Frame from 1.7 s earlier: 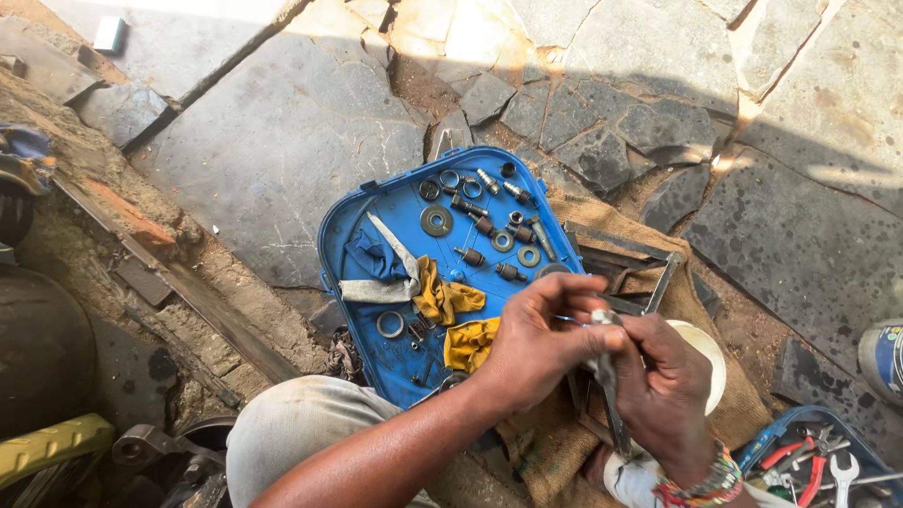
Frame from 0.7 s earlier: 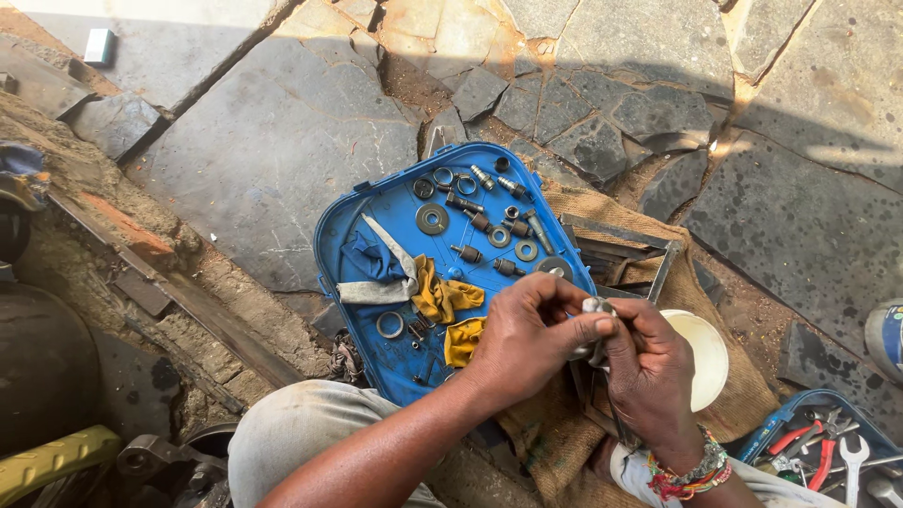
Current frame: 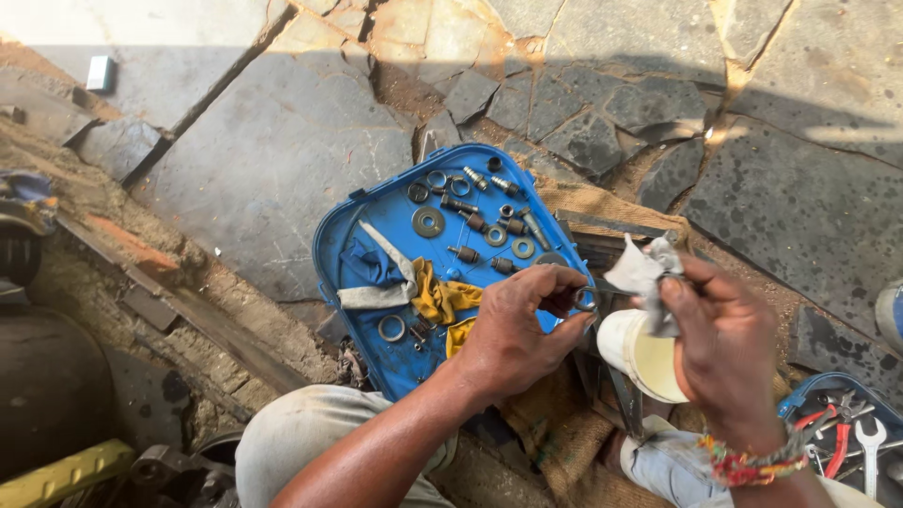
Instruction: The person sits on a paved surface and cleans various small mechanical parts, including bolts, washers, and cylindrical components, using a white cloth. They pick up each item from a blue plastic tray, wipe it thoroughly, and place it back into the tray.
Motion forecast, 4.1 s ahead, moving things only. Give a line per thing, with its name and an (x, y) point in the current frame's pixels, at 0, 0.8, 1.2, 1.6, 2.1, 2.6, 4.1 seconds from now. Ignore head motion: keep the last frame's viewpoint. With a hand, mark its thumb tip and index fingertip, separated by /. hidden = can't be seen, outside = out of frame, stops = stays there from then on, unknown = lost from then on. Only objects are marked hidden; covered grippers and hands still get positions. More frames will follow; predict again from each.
small metal hex nut: (584, 299) (586, 303) (588, 305) (585, 298) (581, 290) (559, 266) (582, 293)
white cleaning cloth: (645, 272) (596, 291) (550, 264) (602, 291) (609, 287) (624, 298) (630, 299)
left hand: (587, 321)/(581, 288) (582, 328)/(560, 296) (594, 327)/(576, 297) (600, 336)/(585, 318) (584, 309)/(586, 279) (557, 275)/(574, 255) (580, 296)/(586, 293)
right hand: (670, 288)/(663, 261) (582, 307)/(575, 297) (606, 288)/(593, 300) (603, 296)/(611, 308) (601, 291)/(598, 258) (618, 289)/(609, 270) (615, 290)/(615, 266)

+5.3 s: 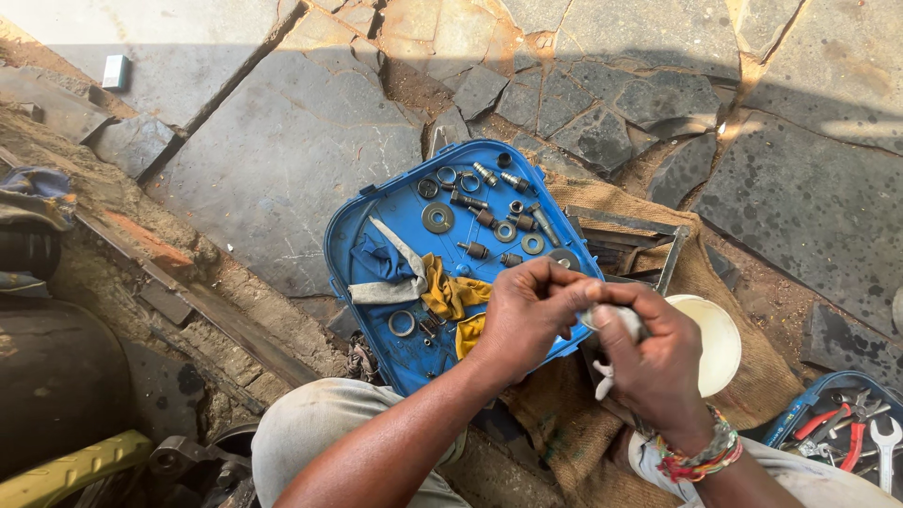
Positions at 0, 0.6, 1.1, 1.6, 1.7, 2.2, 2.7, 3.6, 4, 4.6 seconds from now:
small metal hex nut: (587, 316) (593, 302) (598, 288) (615, 292) (611, 293) (591, 298) (595, 289) hidden hidden hidden
white cleaning cloth: (615, 333) (623, 359) (631, 323) (612, 374) (610, 360) (598, 381) (628, 318) (614, 322) stops
left hand: (597, 289)/(587, 291) (609, 318)/(619, 293) (608, 299)/(603, 280) (606, 299)/(615, 282) (603, 290)/(606, 282) (595, 296)/(611, 265) (608, 302)/(594, 289) (600, 281)/(593, 288) (603, 287)/(598, 278) (594, 289)/(581, 300)
right hand: (601, 315)/(595, 300) (610, 309)/(602, 304) (607, 304)/(616, 286) (619, 296)/(597, 298) (601, 295)/(595, 292) (594, 300)/(579, 302) (604, 301)/(604, 300) (595, 300)/(597, 292) stops

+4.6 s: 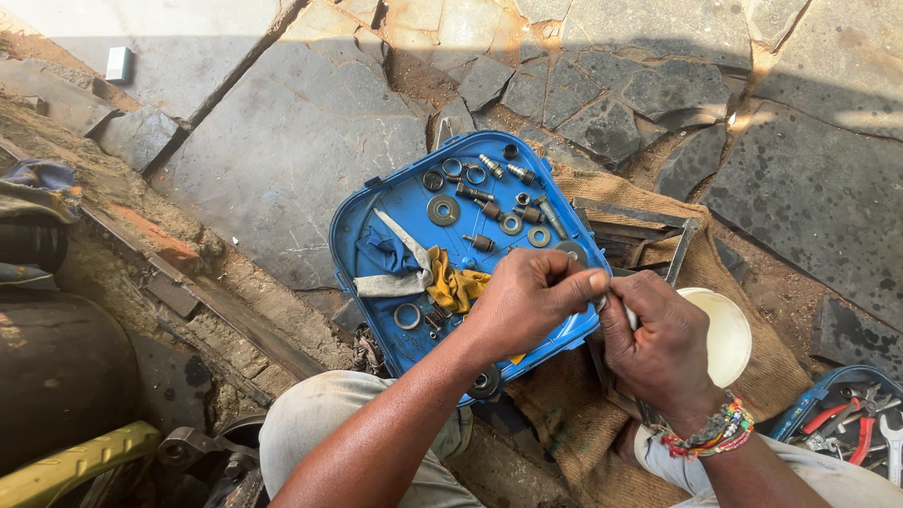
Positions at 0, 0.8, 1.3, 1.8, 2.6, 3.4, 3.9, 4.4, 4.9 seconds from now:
small metal hex nut: hidden (599, 281) (599, 285) (598, 283) (598, 282) (595, 284) (564, 226) (593, 272) (601, 279)
white cleaning cloth: (625, 313) (627, 308) (623, 303) (621, 306) (625, 305) (612, 357) (656, 281) (626, 312) (622, 352)
left hand: (602, 282)/(588, 294) (597, 292)/(591, 281) (611, 296)/(607, 269) (604, 287)/(586, 276) (599, 291)/(595, 285) (600, 302)/(601, 275) (555, 232)/(568, 210) (590, 267)/(594, 275) (604, 292)/(611, 266)
right hand: (605, 294)/(605, 286) (599, 290)/(604, 278) (603, 288)/(601, 286) (599, 292)/(598, 283) (601, 287)/(601, 284) (603, 290)/(591, 292) (651, 268)/(668, 265) (599, 306)/(598, 284) (630, 298)/(605, 284)

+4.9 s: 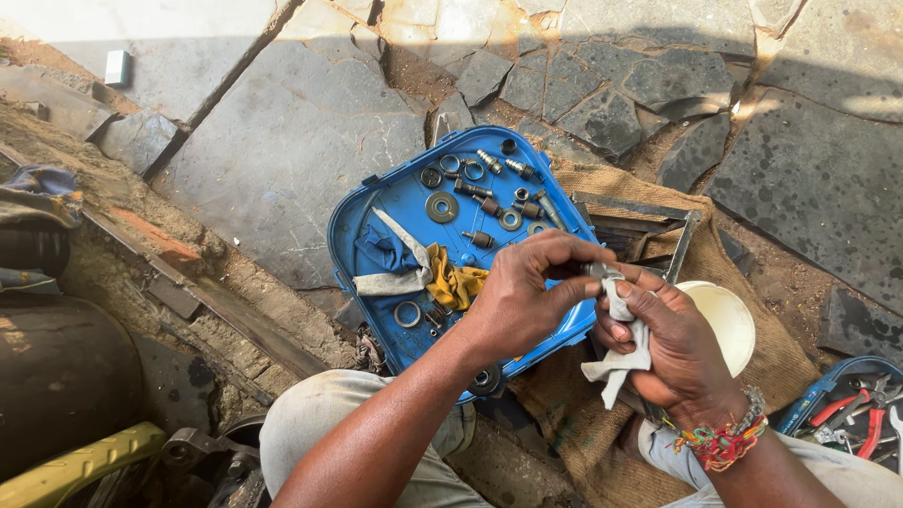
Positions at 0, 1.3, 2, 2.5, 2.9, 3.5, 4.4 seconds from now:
small metal hex nut: (598, 272) hidden (597, 289) (606, 273) (602, 290) (583, 247) (589, 262)
white cleaning cloth: (622, 346) (642, 305) (615, 348) (633, 309) (621, 352) (643, 309) (629, 291)
left hand: (601, 285)/(608, 259) (605, 271)/(587, 301) (595, 306)/(612, 272) (604, 284)/(593, 277) (601, 307)/(610, 275) (573, 248)/(585, 248) (582, 260)/(586, 268)
right hand: (629, 290)/(604, 277) (604, 291)/(616, 281) (607, 288)/(600, 283) (608, 282)/(618, 276) (615, 284)/(603, 278) (607, 294)/(601, 270) (597, 278)/(598, 266)

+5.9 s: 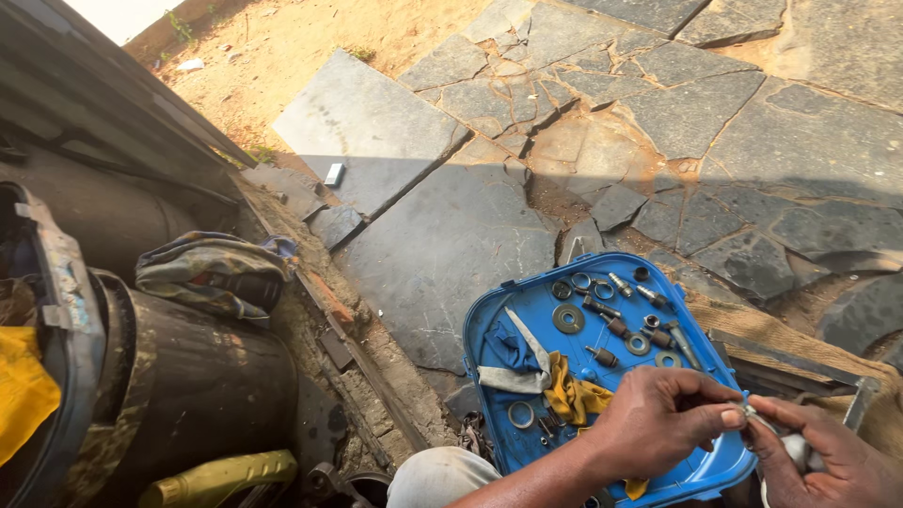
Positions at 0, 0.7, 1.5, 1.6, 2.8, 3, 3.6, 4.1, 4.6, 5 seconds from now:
small metal hex nut: (744, 411) (744, 414) (742, 397) (746, 423) hidden hidden (728, 364) hidden hidden hidden
white cleaning cloth: (790, 449) (788, 442) (787, 428) (795, 431) (794, 429) (758, 436) (758, 425) (648, 345) (609, 298) (684, 417)
thin metal rod: hidden hidden hidden hidden hidden hidden (539, 280) (490, 259) (492, 251) (510, 253)
crumpled yellow rag: (635, 487) (635, 487) (635, 487) (635, 487) (635, 487) (635, 487) (635, 487) (635, 487) (635, 487) (605, 420)
left hand: (737, 420)/(733, 413) (749, 430)/(739, 413) (739, 413)/(731, 404) (743, 409)/(740, 398) (731, 380)/(722, 406) (724, 382)/(717, 406) (514, 251)/(541, 258) (448, 240)/(484, 234) (452, 240)/(488, 234) (473, 237)/(502, 238)
right hand: (759, 442)/(757, 407) (751, 413)/(747, 409) (749, 399)/(745, 402) (752, 399)/(749, 402) (745, 416)/(749, 365) (721, 420)/(730, 384) (732, 383)/(735, 349) (622, 349)/(631, 332) (590, 297)/(595, 287) (662, 413)/(657, 396)

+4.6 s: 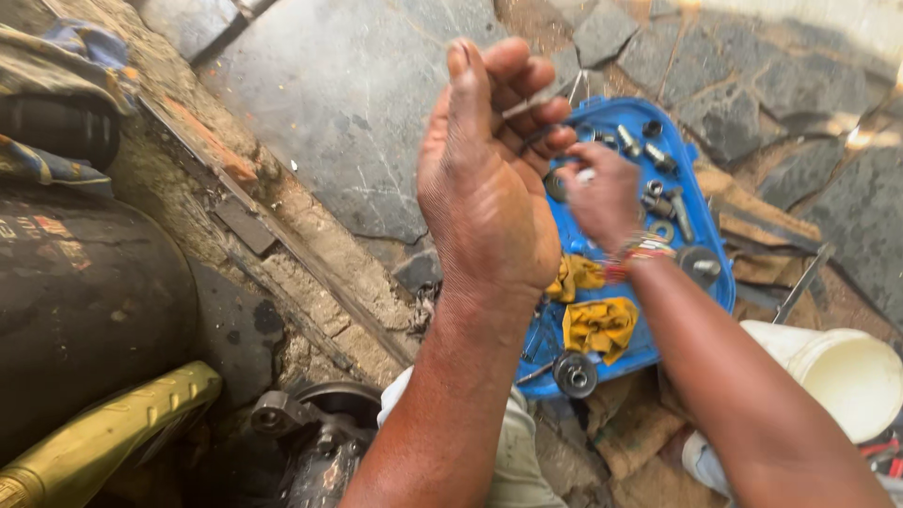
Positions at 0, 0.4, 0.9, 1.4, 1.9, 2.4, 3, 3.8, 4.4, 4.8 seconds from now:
white cleaning cloth: (584, 176) (651, 313) (641, 370) (619, 338) (600, 310) (583, 284) (574, 298) (563, 314) hidden hidden
thin metal rod: (528, 104) (570, 112) (571, 134) (569, 124) (568, 132) (578, 142) (589, 153) (570, 139) (571, 143) (587, 148)
crumpled yellow rag: (600, 327) (613, 341) (609, 349) (578, 350) (584, 351) (581, 339) (614, 321) (542, 338) (530, 344) (530, 344)
left hand: (451, 72)/(515, 65) (508, 70)/(556, 77) (528, 78)/(554, 72) (522, 83)/(559, 91) (525, 79)/(572, 89) unknown
right hand: (562, 174)/(568, 160) (629, 309)/(624, 291) (611, 357)/(613, 342) (548, 282)/(560, 260) (552, 277)/(563, 264) (563, 295)/(566, 272) (547, 309)/(543, 296) (555, 316)/(557, 304) (515, 283)/(519, 261) (524, 235)/(535, 219)

